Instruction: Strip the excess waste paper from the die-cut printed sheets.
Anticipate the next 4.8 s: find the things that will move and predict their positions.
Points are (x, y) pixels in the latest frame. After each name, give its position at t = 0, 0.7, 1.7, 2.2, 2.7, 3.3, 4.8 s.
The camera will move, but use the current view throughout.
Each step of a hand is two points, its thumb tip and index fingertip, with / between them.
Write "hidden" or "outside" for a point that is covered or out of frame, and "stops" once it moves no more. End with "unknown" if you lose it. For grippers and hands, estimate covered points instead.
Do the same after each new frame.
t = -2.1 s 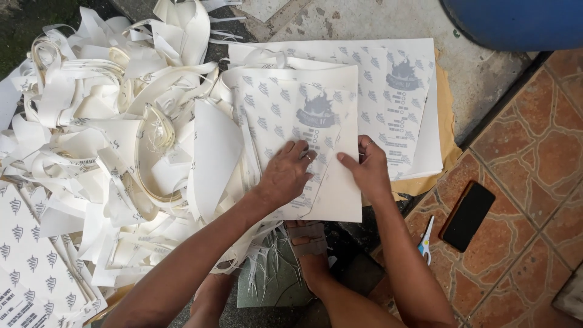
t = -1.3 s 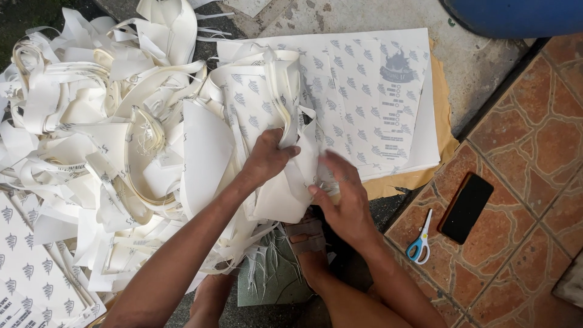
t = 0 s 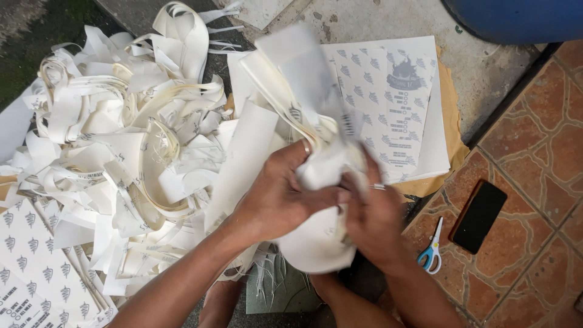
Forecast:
bundle of printed die-cut wrappers: (310, 146) (318, 140) (314, 150) (314, 147) (320, 142) stops
bunch of white waste paper borders: (314, 241) (295, 220) (298, 223) (299, 225) (295, 230) (287, 212) (287, 221)
single printed die-cut wrapper: hidden (411, 164) (394, 156) (395, 166) (394, 125) stops
left hand: (350, 194)/(343, 157) (284, 159)/(280, 155) (280, 161)/(273, 158) (275, 159)/(269, 156) (279, 159)/(275, 156) (274, 161)/(272, 163) (273, 155)/(272, 170)
right hand: (348, 185)/(361, 150) (312, 176)/(298, 159) (356, 179)/(371, 151) (402, 189)/(413, 197) (325, 180)/(318, 152) (296, 189)/(295, 164) (283, 169)/(279, 148)

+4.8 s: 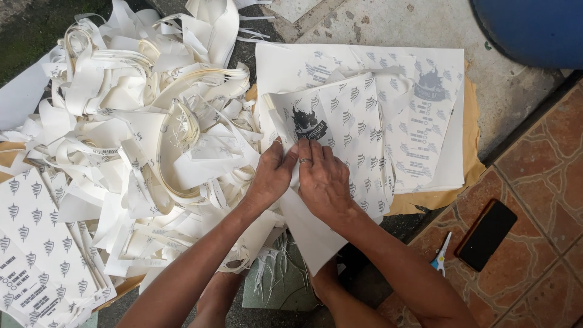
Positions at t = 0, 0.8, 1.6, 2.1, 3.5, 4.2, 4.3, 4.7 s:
bundle of printed die-cut wrappers: (344, 141) (344, 144) (345, 148) (345, 151) (341, 154) (343, 155) (343, 155) (349, 159)
bunch of white waste paper borders: (301, 214) (294, 207) (295, 207) (293, 208) (295, 209) (298, 210) (298, 210) (294, 192)
left hand: (294, 147)/(290, 162) (290, 141)/(286, 160) (291, 137)/(282, 132) (269, 125)/(258, 107) (273, 126)/(270, 118) (278, 131)/(273, 126) (278, 132)/(275, 126) (283, 137)/(286, 129)
right hand: (303, 161)/(303, 140) (303, 158)/(300, 143) (310, 160)/(305, 147) (303, 166)/(297, 144) (285, 166)/(292, 147) (282, 166)/(288, 143) (283, 160)/(290, 140) (299, 159)/(293, 144)

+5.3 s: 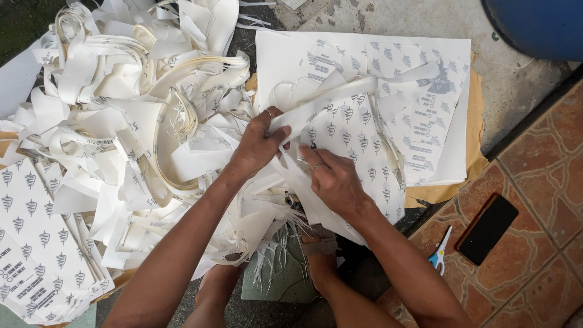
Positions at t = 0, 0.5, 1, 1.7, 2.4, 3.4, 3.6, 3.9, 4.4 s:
bundle of printed die-cut wrappers: (355, 155) (365, 152) (352, 169) (328, 194) (333, 188) (331, 197) (331, 197) (329, 201) (333, 195)
bunch of white waste paper borders: (293, 173) (307, 151) (293, 128) (305, 113) (307, 111) (312, 120) (313, 120) (312, 123) (314, 119)
left hand: (288, 127)/(293, 124) (316, 135)/(304, 137) (338, 138)/(325, 144) (306, 150)/(299, 156) (314, 157)/(303, 159) (320, 161)/(314, 164) (313, 163)/(307, 170) (311, 159)/(315, 161) (307, 161)/(304, 171)
right hand: (311, 159)/(298, 146) (352, 173)/(352, 162) (325, 205)/(317, 191) (322, 120)/(317, 95) (319, 101)/(319, 103) (340, 131)/(325, 113) (335, 121)/(322, 108) (336, 144)/(328, 125) (329, 118)/(333, 117)

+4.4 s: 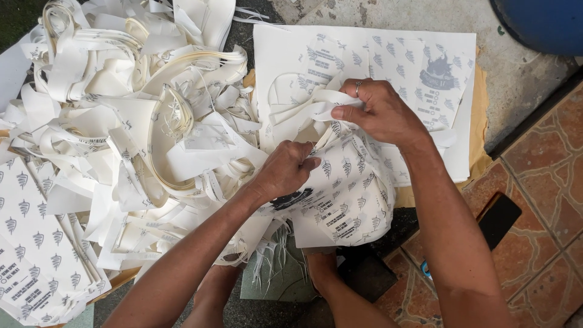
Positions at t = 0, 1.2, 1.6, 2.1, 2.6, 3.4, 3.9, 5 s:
bundle of printed die-cut wrappers: (337, 191) (299, 138) (290, 129) (292, 124) (296, 120) (295, 113) (283, 74) (270, 59)
bunch of white waste paper borders: (319, 114) (369, 107) (369, 107) (369, 107) (369, 107) (369, 107) (325, 165) (332, 150)
left hand: (311, 157)/(309, 167) (170, 79)/(253, 78) (282, 121)/(271, 109) (281, 122)/(273, 114) (298, 135)/(291, 124) (296, 118)/(289, 111) (296, 79)/(290, 72) (271, 48)/(246, 61)
right hand: (334, 114)/(338, 112) (349, 147)/(351, 129) (323, 141)/(327, 128) (334, 142)/(336, 122) (325, 164)/(337, 112) (339, 178)/(356, 137) (338, 164)/(336, 146) (325, 196)/(322, 195)

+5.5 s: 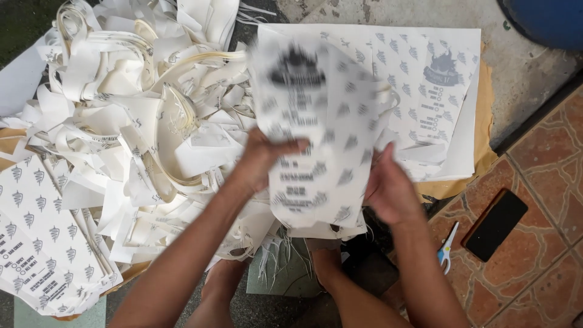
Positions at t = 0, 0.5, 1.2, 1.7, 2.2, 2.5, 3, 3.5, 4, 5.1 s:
bundle of printed die-cut wrappers: (317, 132) (318, 151) (310, 147) (330, 139) (336, 122) (115, 109) (103, 152) (84, 221) stops
bunch of white waste paper borders: (360, 173) (360, 173) (360, 173) (360, 173) (360, 173) (360, 173) (360, 173) (370, 149) (336, 151) (170, 113)
left hand: (312, 148)/(307, 126) (304, 160)/(302, 157) (297, 143)/(297, 153) (317, 159)/(314, 166) (304, 157)/(303, 162) (129, 159)/(121, 154) unknown
right hand: (391, 141)/(349, 140) (328, 172)/(335, 172) (328, 156)/(336, 162) (344, 166)/(355, 158) (354, 172)/(370, 152) (407, 168)/(409, 151) (422, 130)/(433, 124) (392, 116)/(415, 95) (332, 181)/(335, 117) (319, 171)/(321, 146)

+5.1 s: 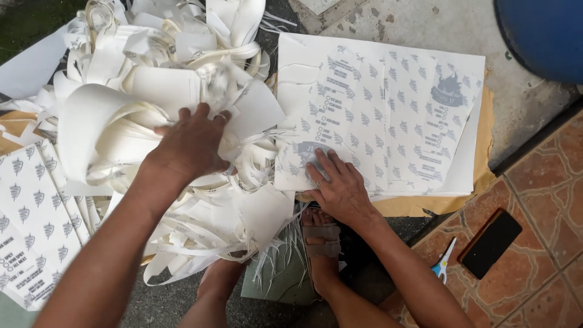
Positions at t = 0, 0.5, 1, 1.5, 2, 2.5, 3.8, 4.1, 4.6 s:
left hand: (224, 166)/(226, 117) (303, 100)/(290, 106) (304, 131)/(287, 126) (292, 133)/(288, 116) (289, 153)/(280, 137) (286, 157)/(282, 158) (283, 143)/(280, 148) (286, 141)/(282, 145) (290, 118)/(283, 122)
right hand: (304, 190)/(308, 166) (321, 175)/(319, 171) (303, 196)/(313, 177) (298, 149)/(307, 127) (296, 150)/(306, 124) (290, 162)/(305, 124) (292, 152)/(304, 129) (291, 148)/(305, 129) (302, 141)/(307, 128)

